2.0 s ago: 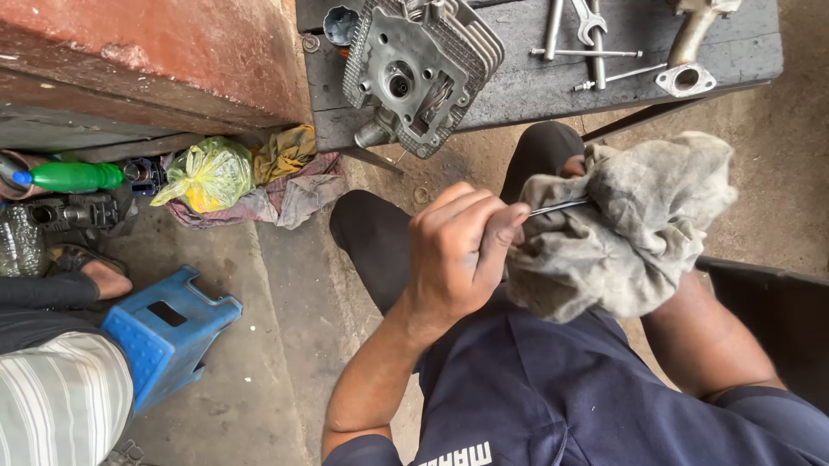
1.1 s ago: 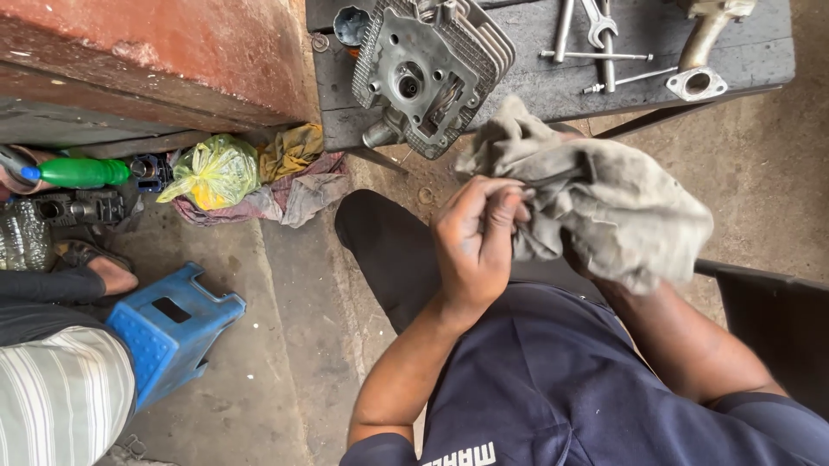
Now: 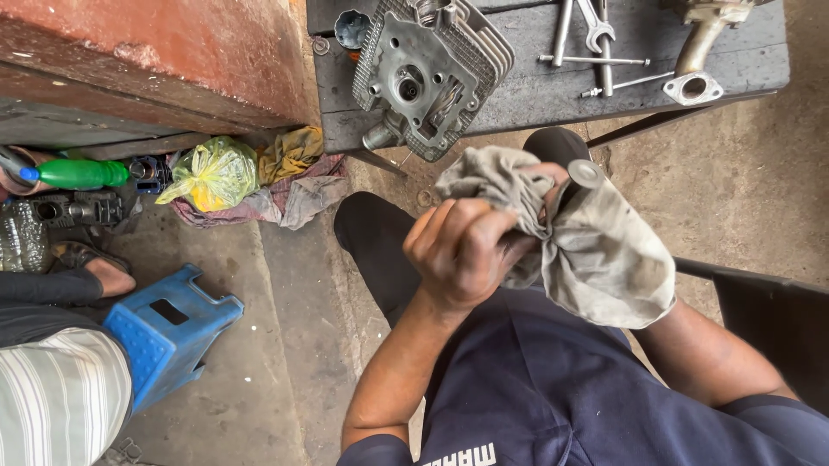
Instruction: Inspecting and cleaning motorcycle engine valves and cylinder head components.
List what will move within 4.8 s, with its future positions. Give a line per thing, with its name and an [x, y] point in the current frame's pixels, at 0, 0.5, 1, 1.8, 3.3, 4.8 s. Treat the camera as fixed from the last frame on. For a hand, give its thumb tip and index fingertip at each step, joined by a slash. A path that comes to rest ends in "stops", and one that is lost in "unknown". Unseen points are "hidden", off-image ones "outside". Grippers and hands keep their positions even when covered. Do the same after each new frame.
metal engine valve: [575, 183] [562, 171] [481, 197] hidden [562, 240] [554, 242]
grey cleaning rag: [583, 239] [577, 229] [547, 256] [570, 249] [606, 265] [601, 281]
left hand: [546, 228]/[509, 204] [537, 229]/[540, 210] [489, 202]/[490, 193] [525, 217]/[503, 217] [549, 251]/[534, 243] [543, 252]/[531, 235]
right hand: [591, 203]/[523, 177] [552, 206]/[548, 182] [539, 229]/[528, 206] [572, 224]/[544, 211] [587, 229]/[555, 173] [592, 211]/[569, 205]

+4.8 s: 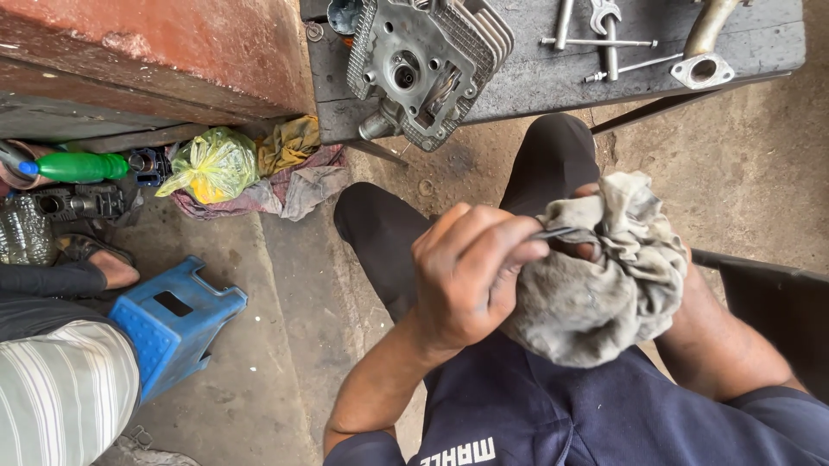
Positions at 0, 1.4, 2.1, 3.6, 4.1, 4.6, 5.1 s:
metal engine valve: [554, 233] hidden [562, 239] [579, 208] [542, 192] [583, 128] [481, 176]
grey cleaning rag: [602, 272] [591, 278] [611, 289] [552, 236] [558, 268] [567, 207] [534, 250]
left hand: [543, 244]/[530, 227] [529, 229]/[527, 225] [560, 249]/[535, 221] [527, 233]/[527, 221] [539, 230]/[504, 198] [547, 244]/[546, 220] [475, 192]/[432, 180]
right hand: [595, 201]/[571, 194] [612, 215]/[588, 220] [605, 221]/[581, 208] [575, 221]/[560, 207] [554, 232]/[537, 228] [578, 173]/[571, 160] [530, 220]/[520, 211]

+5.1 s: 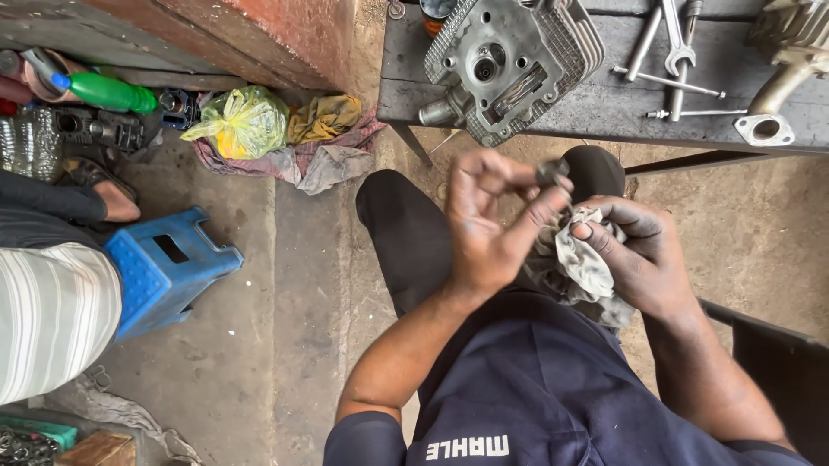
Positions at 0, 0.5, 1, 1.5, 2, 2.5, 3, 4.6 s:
metal engine valve: [552, 176] [463, 45] [480, 55] [483, 60] [487, 65] [487, 65] [487, 65] hidden
grey cleaning rag: [579, 261] [598, 261] [611, 257] [612, 261] [623, 213] [771, 60] outside outside
finned metal cylinder head: [512, 65] [512, 65] [512, 65] [512, 65] [512, 65] [512, 65] [505, 58] [499, 15]
left hand: [550, 189]/[509, 169] [473, 59]/[456, 45] [486, 63]/[476, 55] [518, 95]/[485, 55] [577, 225]/[564, 176] [528, 189]/[547, 172] [463, 119]/[479, 112] [517, 54]/outside
right hand: [582, 231]/[572, 220] [626, 226]/[619, 214] [640, 219]/[635, 214] [638, 222]/[632, 217] [681, 189]/[673, 176] [779, 37]/outside [542, 66]/[588, 17] outside

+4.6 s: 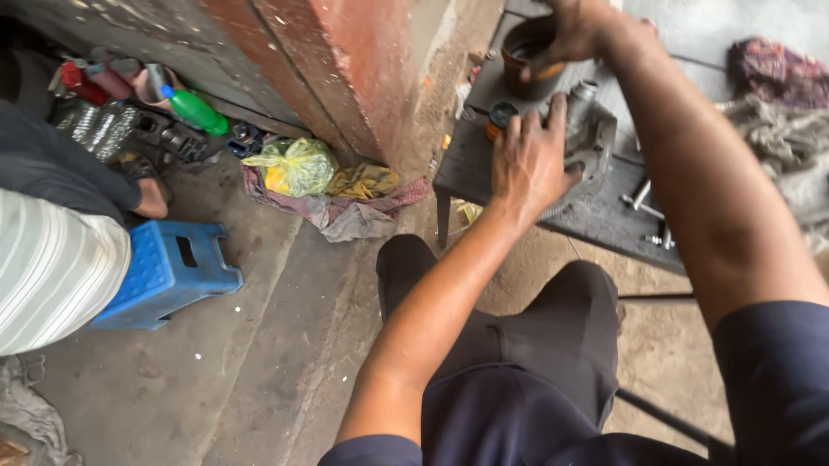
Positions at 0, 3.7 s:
finned metal cylinder head: [576, 145] [599, 167]
left hand: [578, 176]/[554, 90] [577, 184]/[570, 96]

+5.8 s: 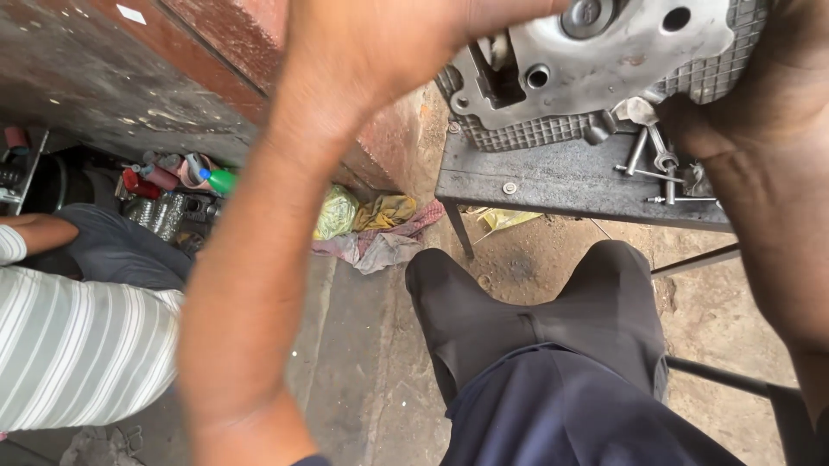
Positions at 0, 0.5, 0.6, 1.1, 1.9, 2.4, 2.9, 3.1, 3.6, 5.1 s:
metal engine valve: hidden [561, 10] [560, 31] [561, 122] hidden hidden hidden hidden hidden hidden
finned metal cylinder head: [554, 61] [566, 48] [566, 53] [557, 98] [546, 98] [540, 25] [551, 22] [525, 47] [454, 163] [588, 150]

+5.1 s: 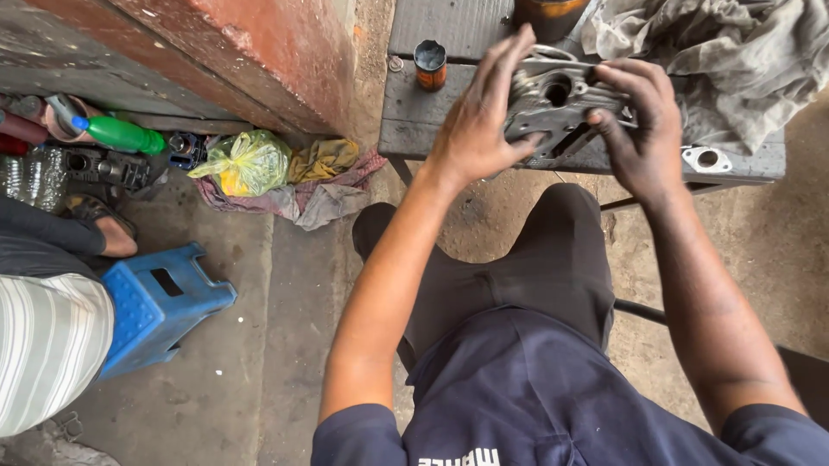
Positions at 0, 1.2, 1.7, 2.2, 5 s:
finned metal cylinder head: [560, 106] [512, 100] [506, 95] [509, 100] [515, 103]
large orange-brown can: [551, 16] hidden [522, 2] [567, 14] outside
left hand: [544, 138]/[534, 39] [507, 132]/[482, 47] [501, 131]/[476, 48] [503, 134]/[473, 59] [509, 141]/[480, 74]

